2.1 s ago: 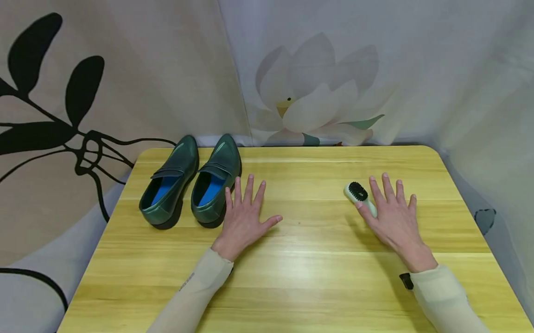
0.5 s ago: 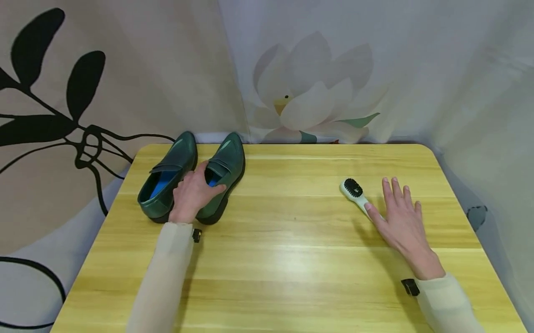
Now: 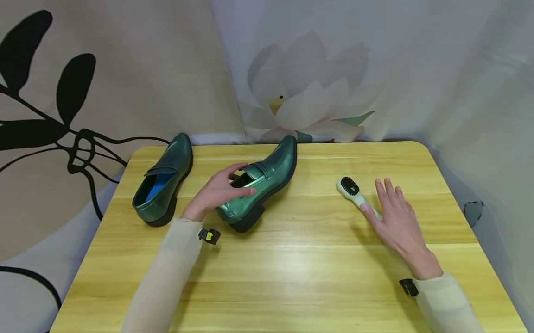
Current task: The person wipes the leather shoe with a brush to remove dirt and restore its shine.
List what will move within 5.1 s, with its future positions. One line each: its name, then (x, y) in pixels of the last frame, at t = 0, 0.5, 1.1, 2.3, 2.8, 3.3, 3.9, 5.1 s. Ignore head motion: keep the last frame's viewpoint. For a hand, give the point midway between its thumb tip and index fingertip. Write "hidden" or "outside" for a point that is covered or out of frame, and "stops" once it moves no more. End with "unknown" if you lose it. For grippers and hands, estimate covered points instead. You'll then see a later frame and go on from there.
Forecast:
green leather loafer: (262, 181) (292, 197) (291, 194) (292, 195) (292, 197) stops
white shoe brush: (357, 198) (357, 198) (357, 198) (357, 198) (357, 198) (357, 198) (360, 200) (343, 199)
left hand: (247, 177) (280, 186) (273, 183) (268, 188) stops
right hand: (366, 193) (363, 197) (355, 198) (305, 190) (306, 195) (358, 190) (358, 208) (338, 201)

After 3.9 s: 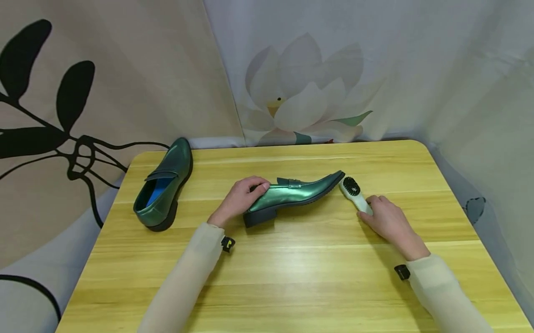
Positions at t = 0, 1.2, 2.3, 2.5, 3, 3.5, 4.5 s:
white shoe brush: (358, 198) (340, 197) (334, 201) (340, 201) (330, 200) (373, 175) (343, 191)
left hand: (265, 185) (267, 188) (275, 191) stops
right hand: (358, 208) (337, 200) (330, 204) (335, 204) (326, 203) (363, 179) (334, 196)

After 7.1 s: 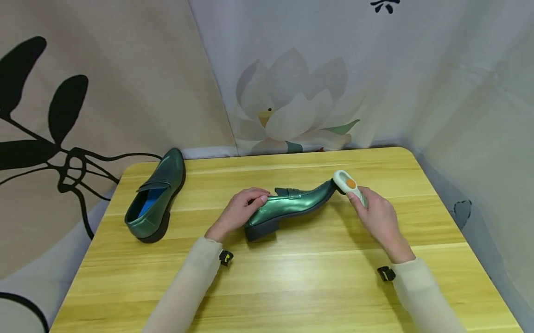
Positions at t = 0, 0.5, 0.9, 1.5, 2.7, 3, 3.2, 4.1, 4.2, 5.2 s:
green leather loafer: (290, 207) (290, 207) (290, 207) hidden (291, 208) (290, 205) (292, 192) (302, 196) stops
white shoe brush: (351, 187) (339, 197) (329, 205) (352, 179) (328, 203) (338, 197) (343, 189) (341, 175) (334, 182) (300, 213)
right hand: (346, 193) (336, 202) (327, 211) (349, 182) (325, 209) (335, 202) (339, 195) (338, 179) (333, 186) (300, 214)

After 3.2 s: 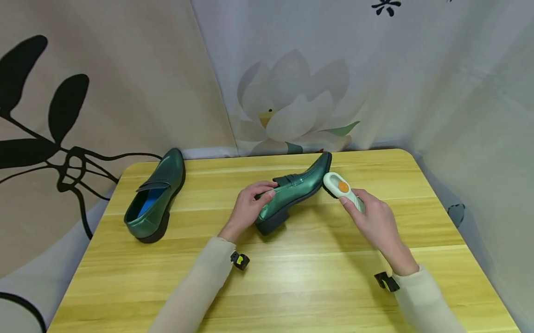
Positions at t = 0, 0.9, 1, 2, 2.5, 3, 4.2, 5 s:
green leather loafer: (293, 192) (302, 197) stops
white shoe brush: (344, 191) (341, 177) (335, 183) (301, 213) (293, 219) (299, 222) (304, 204) (297, 219)
left hand: (272, 192) (283, 195) (283, 196) (280, 193) stops
right hand: (340, 196) (338, 180) (334, 187) (300, 215) (291, 218) (296, 221) (302, 207) (297, 219)

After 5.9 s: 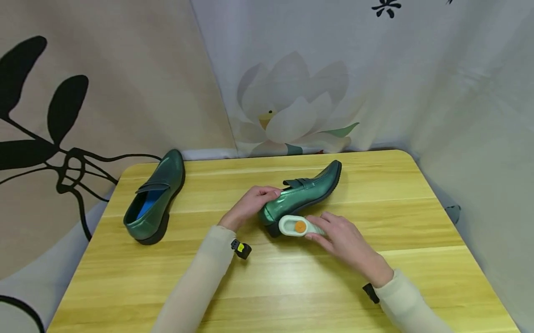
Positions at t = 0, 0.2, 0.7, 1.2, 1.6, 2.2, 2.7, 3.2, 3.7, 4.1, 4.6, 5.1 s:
white shoe brush: (303, 228) (317, 212) (306, 224) (304, 223) (322, 210) (290, 229) (303, 223) (332, 205) (338, 203) (316, 214) (341, 200) (348, 187)
right hand: (301, 228) (312, 218) (304, 226) (304, 223) (320, 212) (290, 230) (303, 225) (329, 210) (336, 207) (317, 216) (337, 206) (345, 191)

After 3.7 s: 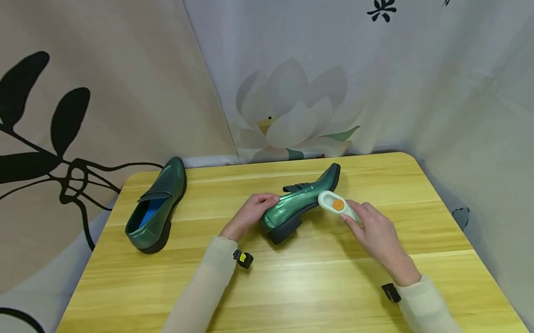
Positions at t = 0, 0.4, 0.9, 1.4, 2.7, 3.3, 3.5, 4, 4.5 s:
green leather loafer: (300, 202) (301, 200) (300, 202) (300, 203) (302, 213) stops
white shoe brush: (340, 207) (318, 219) (342, 204) (349, 191) (354, 204) (363, 191) (356, 205) (354, 210) (357, 209)
right hand: (338, 212) (319, 221) (338, 210) (346, 195) (352, 207) (358, 197) (355, 208) (354, 212) (355, 213)

